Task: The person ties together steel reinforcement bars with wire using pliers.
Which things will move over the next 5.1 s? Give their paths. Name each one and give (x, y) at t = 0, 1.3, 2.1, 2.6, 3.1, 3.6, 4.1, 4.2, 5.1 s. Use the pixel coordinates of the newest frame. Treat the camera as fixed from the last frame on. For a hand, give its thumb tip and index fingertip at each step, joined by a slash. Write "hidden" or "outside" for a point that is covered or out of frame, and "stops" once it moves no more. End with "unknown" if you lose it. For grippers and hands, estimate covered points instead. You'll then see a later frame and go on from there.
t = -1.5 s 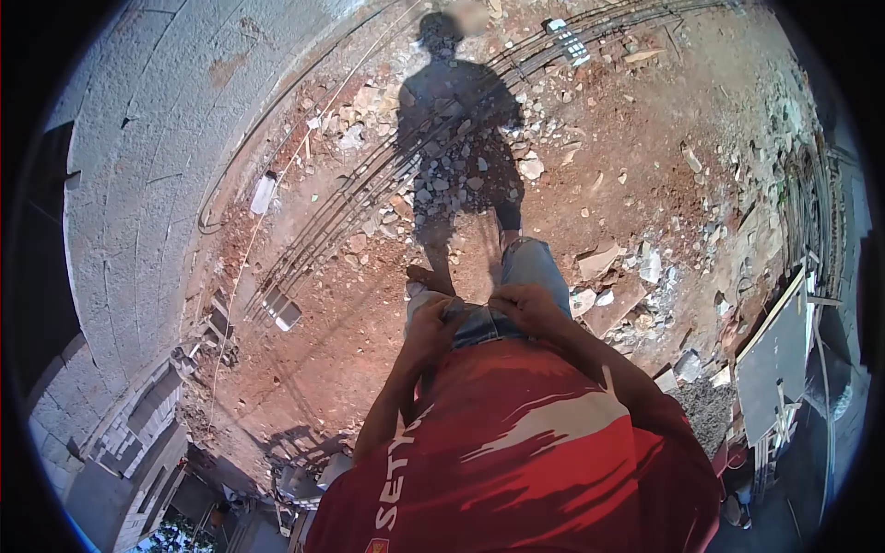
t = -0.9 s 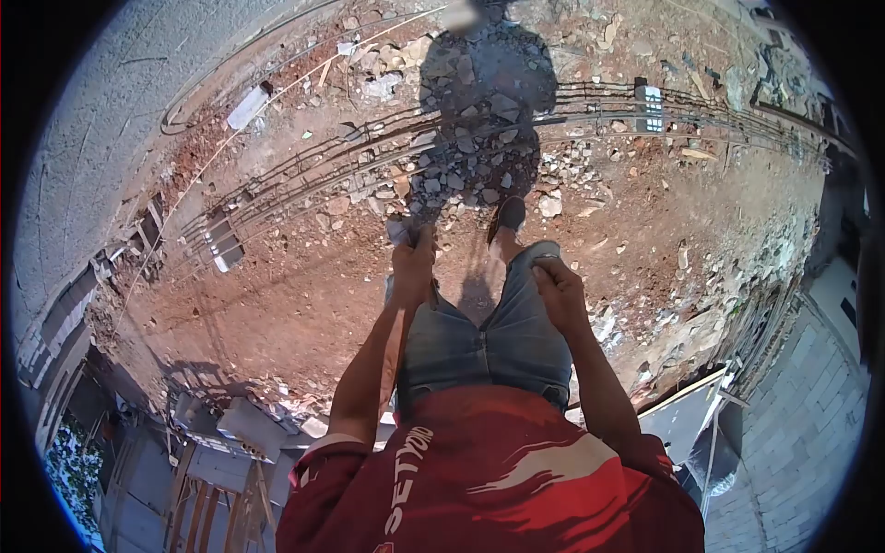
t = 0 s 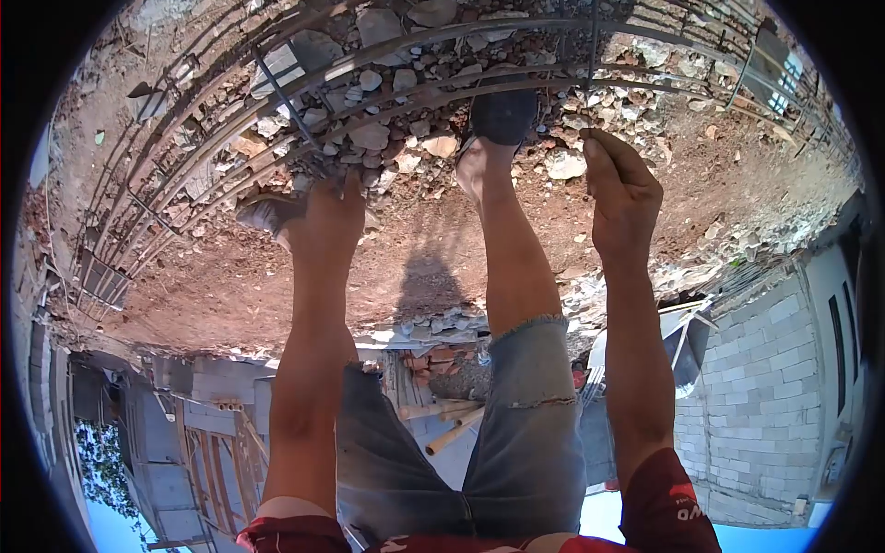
long-handled steel pliers: (336, 180) hidden hidden (504, 123) stops
thin tie wire: (578, 127) (582, 33) (589, 60) (590, 52) (590, 64) (587, 49) (590, 51) (599, 49) (583, 43)
left hand: (341, 194)/(339, 186) (584, 16)/(560, 15) (588, 66)/(576, 69) (605, 100)/(605, 92) (606, 77)/(602, 77) (582, 49)/(565, 45) (572, 40)/(563, 37) (576, 50)/(568, 50) (579, 49)/(579, 46)
right hand: (598, 146)/(589, 134) (588, 43)/(585, 48) (599, 59)/(597, 72) (605, 56)/(601, 56) (599, 57)/(580, 62) (600, 62)/(585, 61) (618, 66)/(610, 67) (626, 48)/(625, 45) (599, 48)/(589, 33)

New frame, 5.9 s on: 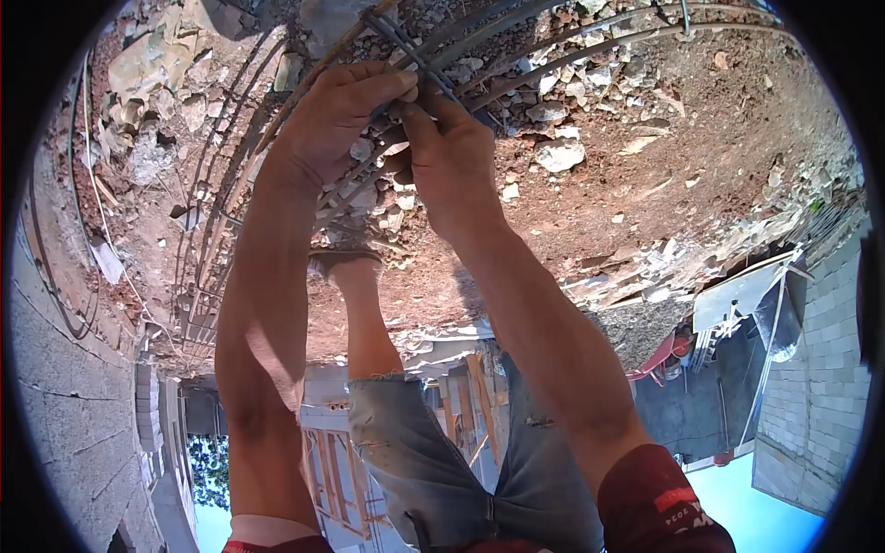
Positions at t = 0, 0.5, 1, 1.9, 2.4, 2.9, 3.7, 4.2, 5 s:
long-handled steel pliers: (337, 249) (337, 249) (337, 249) (356, 247) (383, 327) (412, 167) (300, 171) (324, 156) (352, 124)
thin tie wire: (412, 91) (416, 79) (422, 81) hidden hidden hidden (406, 60) (416, 58) (427, 56)
left hand: (405, 77)/(415, 85) (416, 94)/(419, 96) (466, 70)/(487, 93) (340, 234)/(335, 237) (396, 295)/(417, 297) (499, 100)/(517, 123) (438, 45)/(473, 49) (439, 51)/(502, 50) (461, 43)/(504, 69)
right hand: (408, 106)/(399, 100) (423, 76)/(448, 88) (441, 69)/(465, 71) (435, 251)/(365, 284) (429, 360)/(438, 318) (601, 174)/(587, 150) (528, 122)/(535, 111) (552, 191)/(586, 218) (605, 139)/(646, 170)

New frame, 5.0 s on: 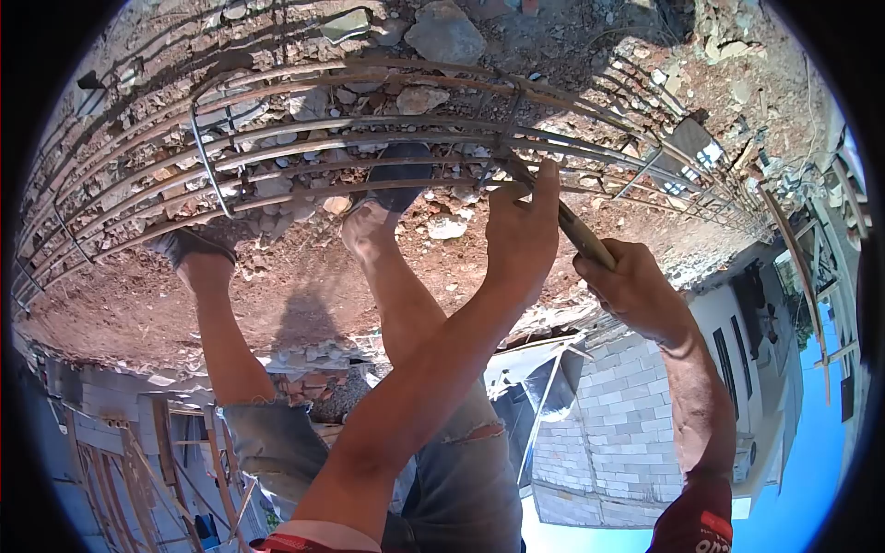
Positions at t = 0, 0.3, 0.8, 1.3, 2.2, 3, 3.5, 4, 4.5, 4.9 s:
long-handled steel pliers: (553, 207) (551, 207) (556, 227) (549, 218) (525, 199) (501, 207) (525, 202) (517, 196) (502, 211) (528, 225)
left hand: (547, 168)/(534, 187) (489, 154)/(488, 142) (501, 176)/(483, 164) (544, 178)/(539, 185) (536, 173)/(531, 184) (536, 164)/(554, 181) (557, 152)/(578, 187) (556, 163)/(563, 184) (548, 165)/(564, 200) (542, 160)/(558, 201)
right hand: (581, 262)/(590, 283) (533, 276)/(534, 232) (544, 282)/(530, 240) (557, 287)/(543, 264) (575, 267)/(582, 269) (562, 276)/(568, 275) (583, 276)/(604, 260) (571, 270)/(584, 275) (555, 281)/(564, 297) (560, 289)/(577, 279)

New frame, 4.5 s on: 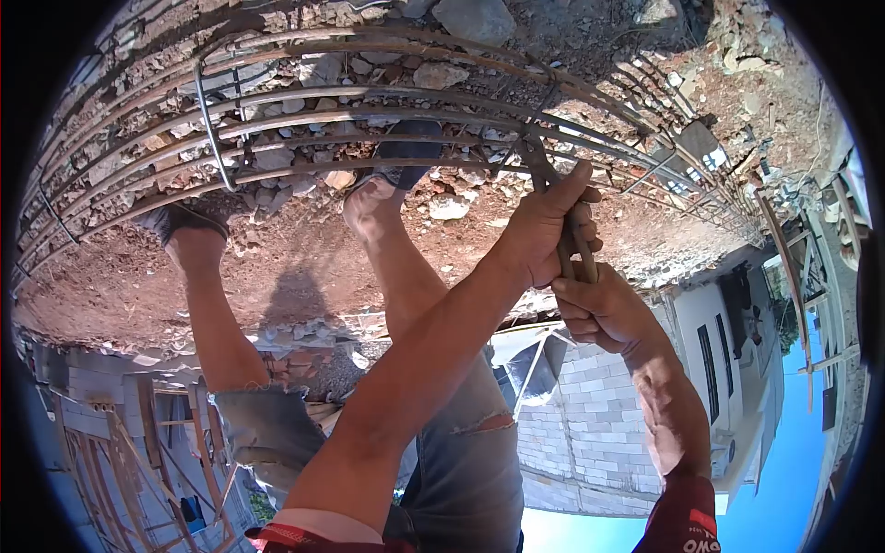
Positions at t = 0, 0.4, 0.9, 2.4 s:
long-handled steel pliers: (557, 205) (577, 221) (598, 227) (297, 129)
thin tie wire: (528, 129) (525, 131) (532, 120) (481, 101)
left hand: (576, 157)/(586, 193) (570, 151)/(582, 194) (567, 161)/(587, 201) (379, 362)/(361, 340)
right hand: (573, 273)/(580, 289) (574, 280)/(589, 271) (545, 270)/(582, 249) (509, 213)/(505, 203)

